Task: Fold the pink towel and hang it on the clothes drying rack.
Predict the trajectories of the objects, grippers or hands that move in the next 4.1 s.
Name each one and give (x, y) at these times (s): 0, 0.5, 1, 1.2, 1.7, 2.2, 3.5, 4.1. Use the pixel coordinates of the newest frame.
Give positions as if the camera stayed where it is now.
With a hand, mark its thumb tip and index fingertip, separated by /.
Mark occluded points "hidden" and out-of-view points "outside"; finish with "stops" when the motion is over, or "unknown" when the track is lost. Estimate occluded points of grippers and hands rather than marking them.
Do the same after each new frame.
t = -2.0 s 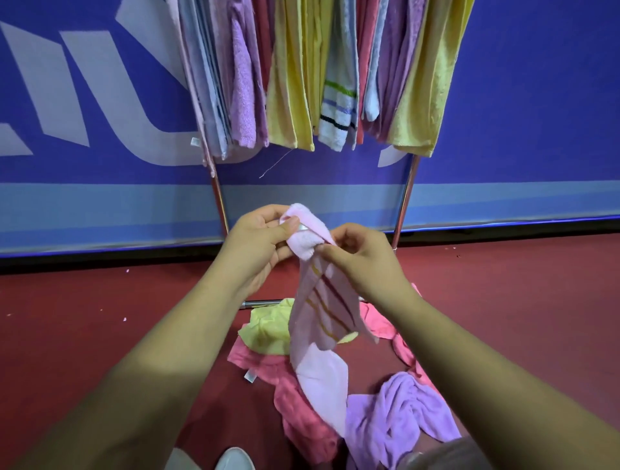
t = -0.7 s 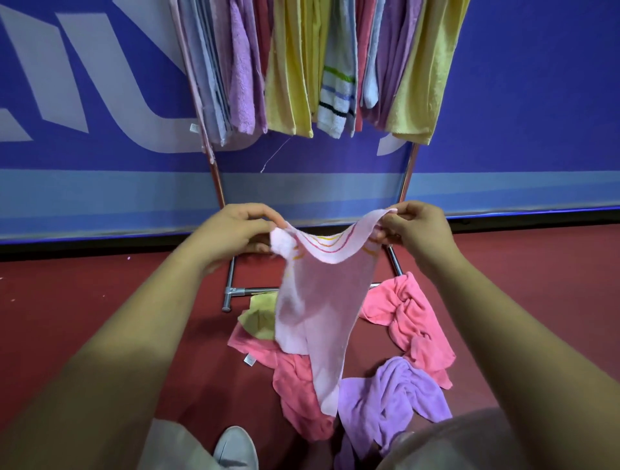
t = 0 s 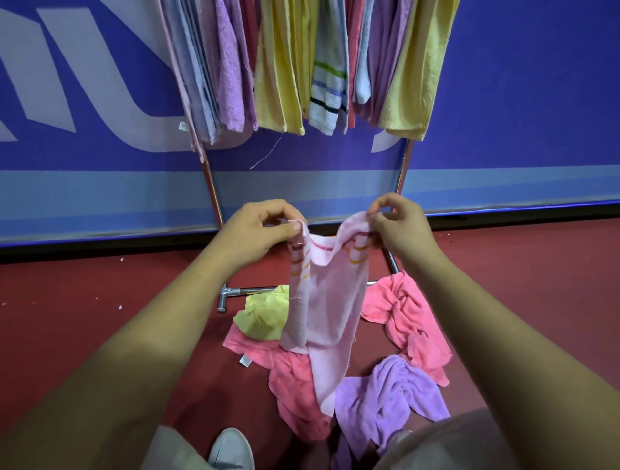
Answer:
light pink striped towel: (326, 300) (307, 310) (322, 293) (317, 292) (353, 155) (401, 184) (428, 175) (444, 185)
left hand: (301, 228)/(303, 233) (317, 235)/(312, 240) (282, 219)/(273, 226) (281, 200)/(274, 208) outside outside unknown
right hand: (376, 223)/(371, 216) (327, 235)/(330, 243) (371, 205)/(377, 213) (372, 204)/(377, 208) outside outside unknown

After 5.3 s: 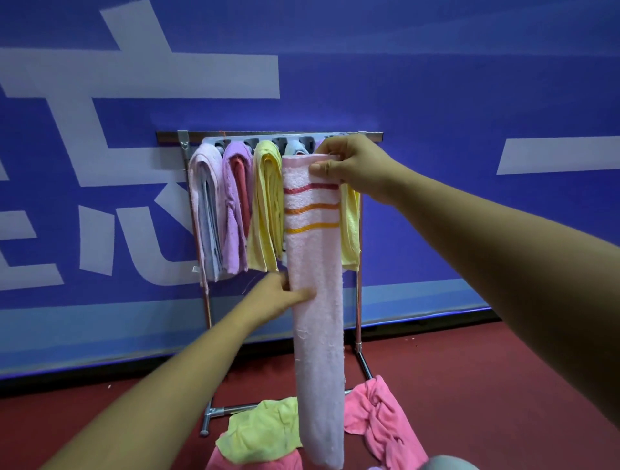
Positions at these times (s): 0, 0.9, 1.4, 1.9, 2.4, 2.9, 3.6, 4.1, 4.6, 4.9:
light pink striped towel: (317, 305) (297, 279) (314, 244) (325, 179) (330, 140) (315, 176) (315, 185) (315, 199) (319, 172) (319, 176)
left hand: (315, 292)/(311, 282) (306, 247)/(317, 239) (295, 242)/(307, 245) (313, 186)/(323, 189) (326, 140)/(317, 140) (317, 144)/(310, 136) (324, 165)/(326, 144) (317, 177)/(318, 157) (316, 194)/(315, 181) (322, 214)/(314, 211)
right hand: (311, 168)/(315, 169) (312, 227)/(298, 243) (333, 220)/(332, 230) (333, 176)/(338, 182) (339, 136)/(341, 141) (325, 136)/(332, 131) (327, 167)/(322, 157) (332, 169)/(327, 157) (344, 189)/(343, 186) (343, 213)/(343, 214)

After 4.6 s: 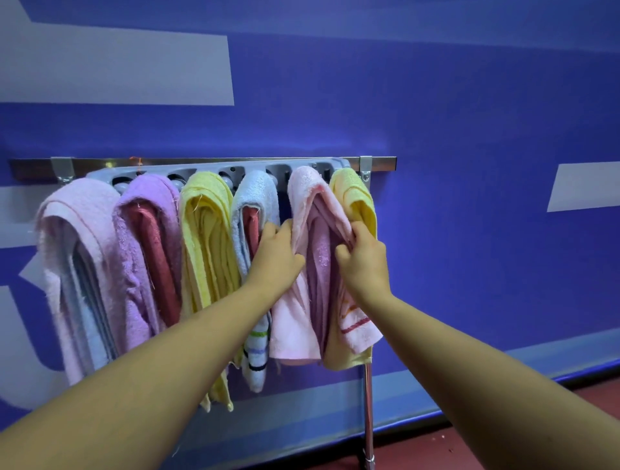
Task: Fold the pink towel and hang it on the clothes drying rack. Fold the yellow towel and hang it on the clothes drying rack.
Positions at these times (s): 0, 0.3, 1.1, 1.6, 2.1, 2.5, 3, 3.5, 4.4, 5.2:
light pink striped towel: (300, 233) (300, 239) (300, 267) (289, 338) stops
left hand: (299, 258)/(295, 235) (310, 290)/(297, 283) (299, 382)/(297, 355) outside outside outside outside outside outside outside
right hand: (346, 249)/(345, 245) (346, 289)/(346, 290) (343, 364)/(339, 354) outside outside outside outside outside outside outside

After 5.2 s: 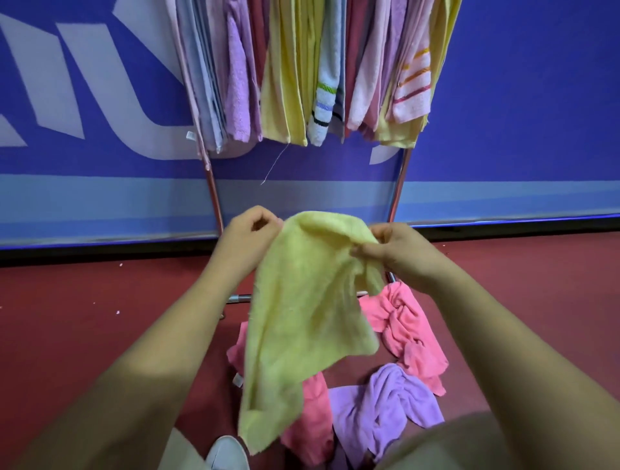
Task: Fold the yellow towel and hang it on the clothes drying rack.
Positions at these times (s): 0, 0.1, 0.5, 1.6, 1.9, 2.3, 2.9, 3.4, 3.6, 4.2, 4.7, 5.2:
yellow towel: (305, 305) (309, 310) (312, 309) (312, 298) (311, 312) (312, 324) (310, 323) (313, 297) (314, 295) (348, 176) (364, 232) (403, 237)
left hand: (281, 220)/(279, 232) (302, 226)/(305, 228) (320, 226)/(313, 241) (254, 210)/(250, 221) (276, 223)/(284, 227) (303, 245)/(318, 252) (308, 241)/(312, 248) (272, 214)/(277, 215) (277, 202)/(283, 205) outside (310, 44)/(341, 29) (381, 50)/(421, 47)
right hand: (354, 255)/(355, 257) (342, 253)/(342, 253) (343, 273)/(346, 271) (380, 273)/(394, 273) (355, 256)/(350, 236) (343, 265)/(337, 257) (347, 280)/(356, 281) (365, 220)/(368, 222) (374, 205)/(377, 205) outside (473, 39)/(474, 46) (480, 30)/(472, 33)

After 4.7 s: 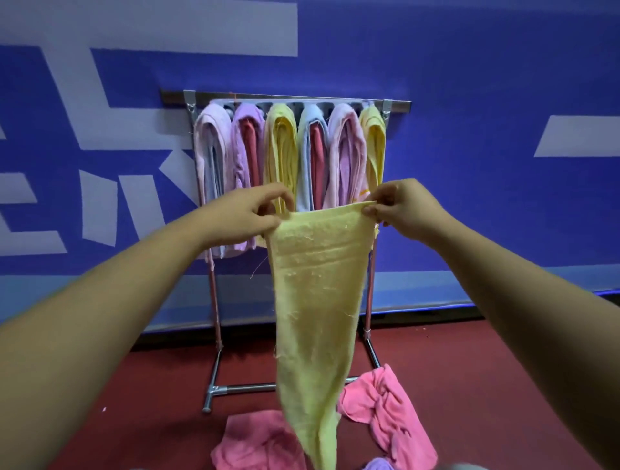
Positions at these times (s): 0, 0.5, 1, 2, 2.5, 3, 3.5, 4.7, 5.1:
yellow towel: (317, 320) (339, 322) (321, 310) (318, 315) (316, 304) (321, 310) (315, 311) (309, 289) (325, 274)
left hand: (278, 219)/(292, 215) (307, 232)/(324, 231) (337, 205)/(336, 212) (309, 215)/(299, 221) (319, 190)/(313, 184) (319, 185)/(316, 191) (315, 224)/(316, 210) (322, 244)/(331, 244) (323, 254)/(320, 263)
right hand: (367, 210)/(369, 212) (370, 205)/(370, 204) (349, 191)/(350, 188) (342, 210)/(342, 219) (351, 183)/(353, 189) (339, 184)/(328, 184) (330, 190)/(329, 190) (323, 224)/(307, 231) (326, 233)/(332, 242)

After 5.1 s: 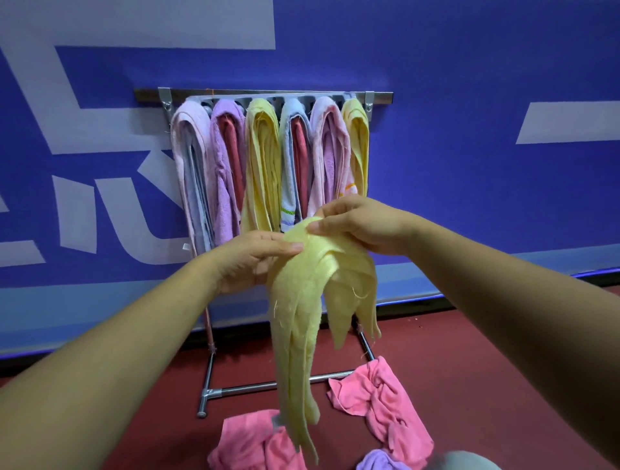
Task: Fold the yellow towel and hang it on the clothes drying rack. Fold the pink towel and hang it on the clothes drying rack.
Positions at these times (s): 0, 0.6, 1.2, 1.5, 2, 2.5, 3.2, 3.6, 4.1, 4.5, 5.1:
yellow towel: (310, 271) (324, 224) (376, 137) (363, 120) (353, 166) (352, 171) (352, 172) (360, 172) (357, 166) (363, 165) (358, 174)
left hand: (306, 251)/(305, 261) (324, 180)/(338, 182) (379, 113)/(367, 127) (360, 93)/(362, 90) (342, 104)/(335, 105) (345, 110)/(347, 110) (346, 143)/(351, 122) (349, 156)/(348, 142) (353, 179)/(343, 169) (353, 192)/(354, 191) (322, 294)/(320, 289)
right hand: (310, 229)/(316, 239) (337, 189)/(329, 204) (404, 85)/(399, 96) (388, 72)/(388, 81) (358, 121)/(354, 122) (364, 102)/(362, 105) (359, 138)/(359, 125) (370, 140)/(371, 139) (364, 181)/(366, 178) (378, 192)/(374, 185) (360, 289)/(368, 288)

